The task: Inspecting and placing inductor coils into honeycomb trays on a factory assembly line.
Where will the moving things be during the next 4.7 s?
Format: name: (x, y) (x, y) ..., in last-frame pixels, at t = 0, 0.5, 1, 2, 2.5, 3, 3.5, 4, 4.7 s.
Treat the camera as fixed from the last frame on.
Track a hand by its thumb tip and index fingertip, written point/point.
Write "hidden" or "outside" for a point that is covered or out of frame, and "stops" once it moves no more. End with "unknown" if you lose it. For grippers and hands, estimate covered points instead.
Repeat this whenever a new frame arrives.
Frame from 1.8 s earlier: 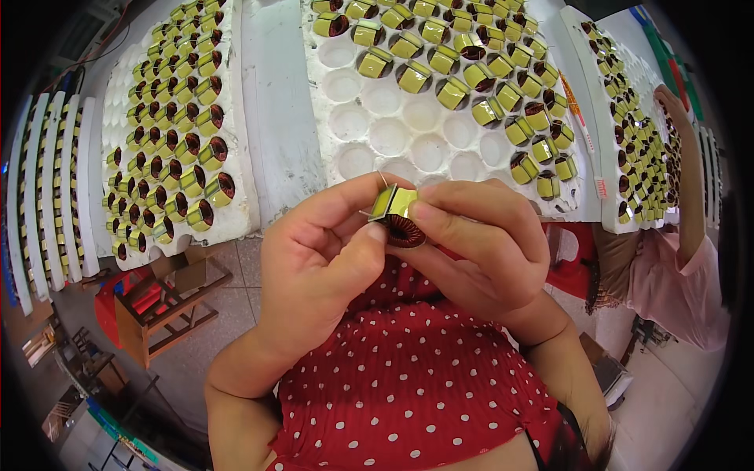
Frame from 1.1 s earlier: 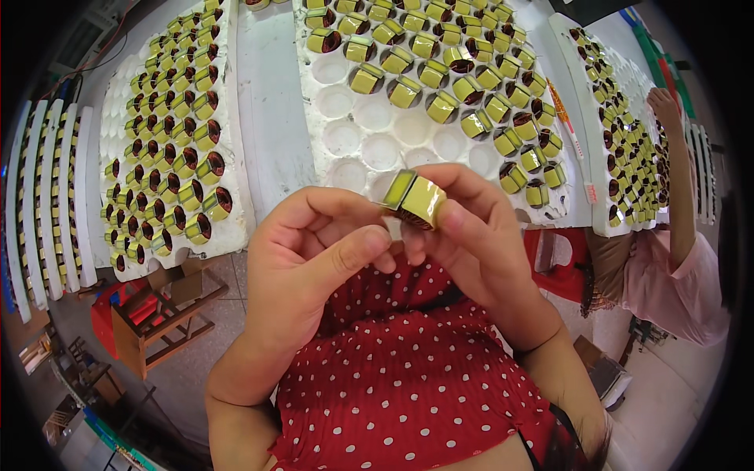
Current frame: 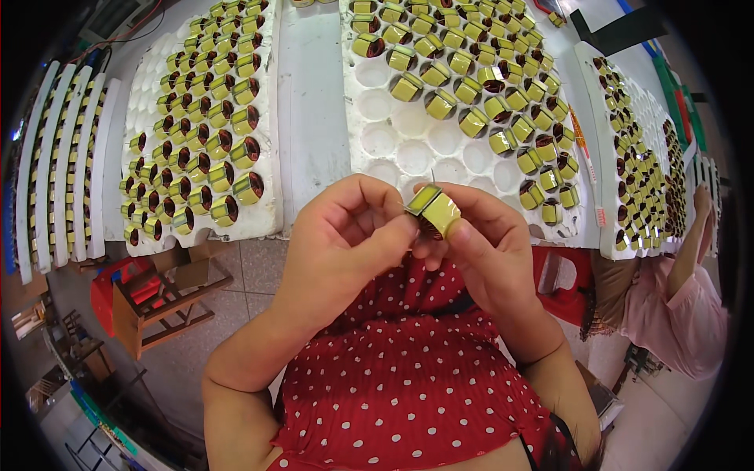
yellow-taped copper coil: (432, 210) (426, 215) (140, 143) (138, 149) hidden hidden hidden hidden hidden
yellow-taped copper coil: (405, 87) (405, 87) (405, 87) (405, 87) (405, 87) (446, 169) (459, 206) (444, 233) (181, 117)
left hand: (413, 225)/(402, 213) (411, 244)/(407, 202) (146, 140)/(130, 148) (140, 159)/(135, 158) (394, 101)/(374, 80) (412, 178)/(422, 156) (435, 228)/(439, 181) (435, 254)/(433, 198) (168, 142)/(173, 118)
right hand: (454, 228)/(425, 190) (426, 245)/(443, 194) (446, 211)/(442, 199) (434, 217)/(431, 205) (431, 236)/(431, 224) (475, 218)/(467, 181) (460, 243)/(473, 192) (438, 259)/(467, 208) (450, 216)/(448, 185)

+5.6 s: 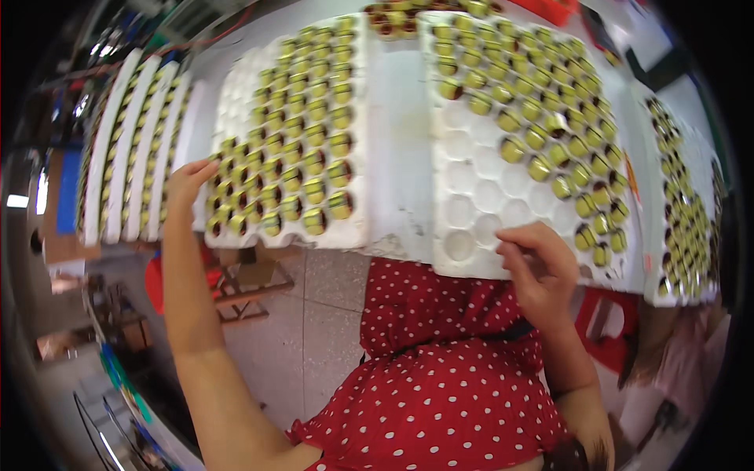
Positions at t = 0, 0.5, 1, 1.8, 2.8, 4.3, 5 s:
yellow-taped copper coil: (479, 102) (479, 102) (474, 101) (517, 251) (495, 261) (238, 124) hidden
left hand: (214, 167)/(210, 164) (463, 113)/(456, 97) (471, 107)/(448, 100) (496, 262)/(498, 233) (479, 266)/(483, 239) (243, 127)/(230, 130) (485, 123)/(476, 105)
right hand: (510, 245)/(508, 234) (505, 254)/(504, 242) (510, 256)/(510, 245) (524, 277)/(528, 240) (493, 284)/(517, 248) (507, 240)/(509, 232) (496, 270)/(499, 262)

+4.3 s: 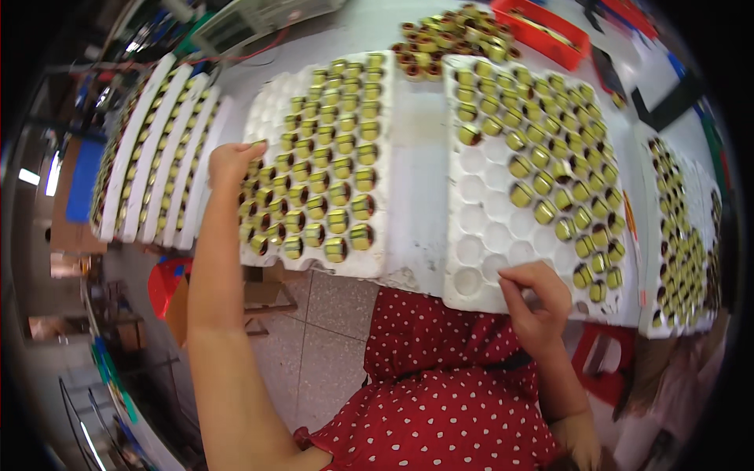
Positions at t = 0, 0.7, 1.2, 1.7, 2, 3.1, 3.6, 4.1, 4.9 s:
yellow-taped copper coil: (520, 167) (520, 167) (521, 166) (554, 260) (538, 281) (504, 289) (271, 132) (258, 155) hidden
left hand: (263, 151)/(249, 152) (495, 167)/(487, 149) (507, 172)/(490, 159) (509, 249)/(513, 245) (501, 260)/(506, 261) (477, 288)/(490, 261) (276, 134)/(268, 124) (267, 162)/(250, 160) (260, 136)/(260, 125)
right hand: (510, 277)/(512, 270) (498, 305)/(502, 298) (503, 303)/(507, 298) (533, 289)/(540, 243) (526, 300)/(528, 265) (490, 312)/(509, 275) (511, 285)/(515, 269) (504, 277)/(505, 269) (510, 313)/(512, 303)

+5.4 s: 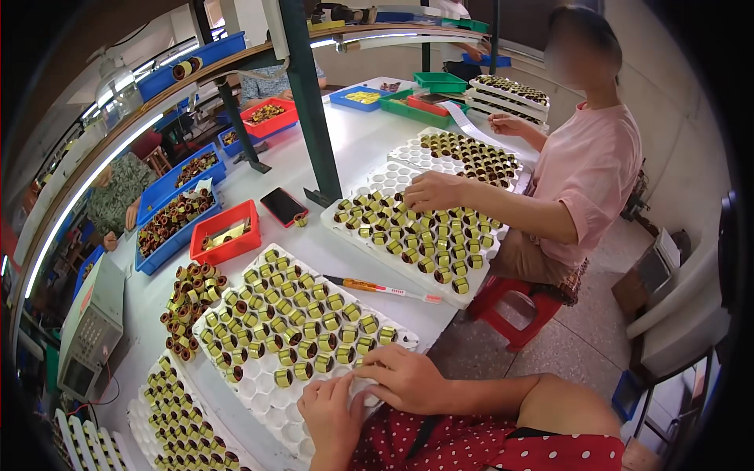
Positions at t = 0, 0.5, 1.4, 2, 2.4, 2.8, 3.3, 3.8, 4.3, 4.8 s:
yellow-taped copper coil: (363, 366) (363, 366) (341, 397) (318, 417) (319, 424) (319, 440) (319, 439) (313, 439) (318, 447) (296, 451)
left hand: (361, 398)/(350, 378) (365, 384)/(345, 366) (317, 396)/(319, 396) (318, 432)/(312, 417) (311, 439)/(311, 423) (314, 454)/(316, 424) (312, 451)/(316, 431) (318, 449)/(309, 432) (318, 455)/(317, 441) (293, 461)/(292, 446)
right hand: (375, 390)/(363, 370) (397, 369)/(389, 349) (356, 406)/(341, 378) (335, 424)/(319, 406) (338, 434)/(320, 413) (339, 454)/(318, 425) (337, 449)/(314, 428) (334, 448)/(315, 432) (329, 439)/(311, 436) (335, 429)/(325, 427)

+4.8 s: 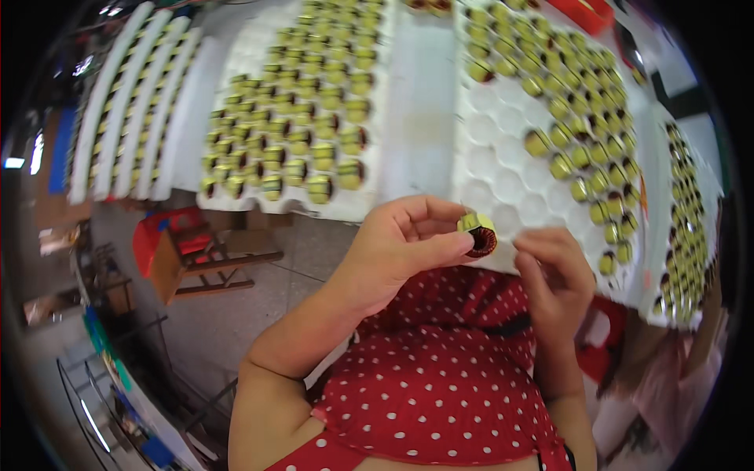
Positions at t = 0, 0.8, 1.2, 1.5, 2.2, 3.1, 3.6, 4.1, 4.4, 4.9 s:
yellow-taped copper coil: (477, 234) (225, 102) hidden hidden hidden hidden hidden hidden hidden hidden
yellow-taped copper coil: (537, 142) (537, 142) (537, 142) (537, 142) (542, 230) (527, 264) (516, 252) (510, 248) (518, 244) (334, 49)
left hand: (455, 239)/(465, 216) (225, 106)/(214, 105) (183, 85)/(174, 80) (512, 157)/(513, 128) (528, 224)/(528, 210) (519, 282)/(522, 231) (514, 275)/(516, 218) (508, 274)/(507, 228) (522, 271)/(510, 220) (334, 47)/(321, 50)
right hand: (519, 256)/(523, 246) (515, 256)/(520, 249) (510, 280)/(518, 274) (508, 297)/(518, 291) (555, 276)/(563, 233) (513, 288)/(557, 252) (509, 275)/(542, 242) (508, 272)/(534, 254) (508, 262)/(533, 238) (525, 242)/(526, 222)

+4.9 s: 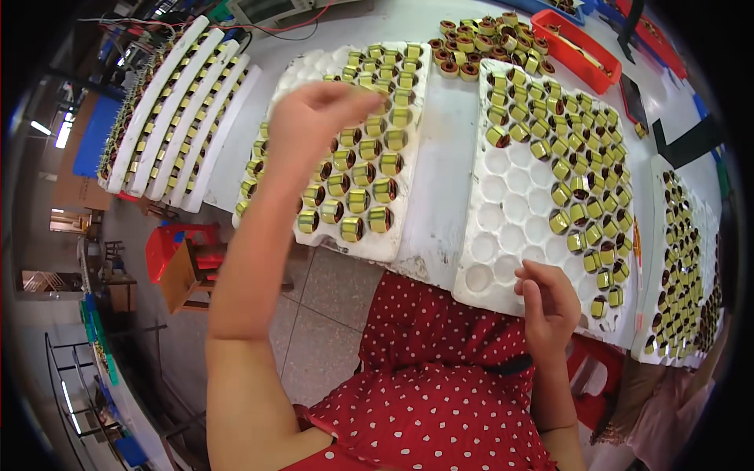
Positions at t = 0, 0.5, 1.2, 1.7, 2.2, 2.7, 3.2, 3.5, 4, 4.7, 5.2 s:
yellow-taped copper coil: (377, 101) (304, 106) hidden hidden hidden hidden hidden hidden hidden hidden hidden
pile of loose coils: (487, 45) (487, 45) (487, 45) (487, 45) (487, 45) (487, 45) (494, 41) (487, 41) (486, 42) (479, 34) (476, 29)
left hand: (380, 102)/(367, 102) (311, 103)/(294, 112) (252, 108)/(255, 129) (256, 108)/(263, 126) (253, 108)/(258, 122) (308, 56)/(300, 42) (455, 89)/(459, 65) (457, 82)/(457, 64) (463, 78)/(460, 56) (456, 63)/(450, 46) (448, 46)/(449, 22)
right hand: (525, 285)/(527, 267) (522, 281)/(520, 272) (532, 276)/(525, 269) (516, 280)/(513, 272) (506, 284)/(506, 275) (510, 300)/(510, 287) (552, 70)/(556, 61) (528, 74)/(543, 69) (514, 79)/(531, 69) (499, 67)/(515, 58) (509, 55)/(515, 54)

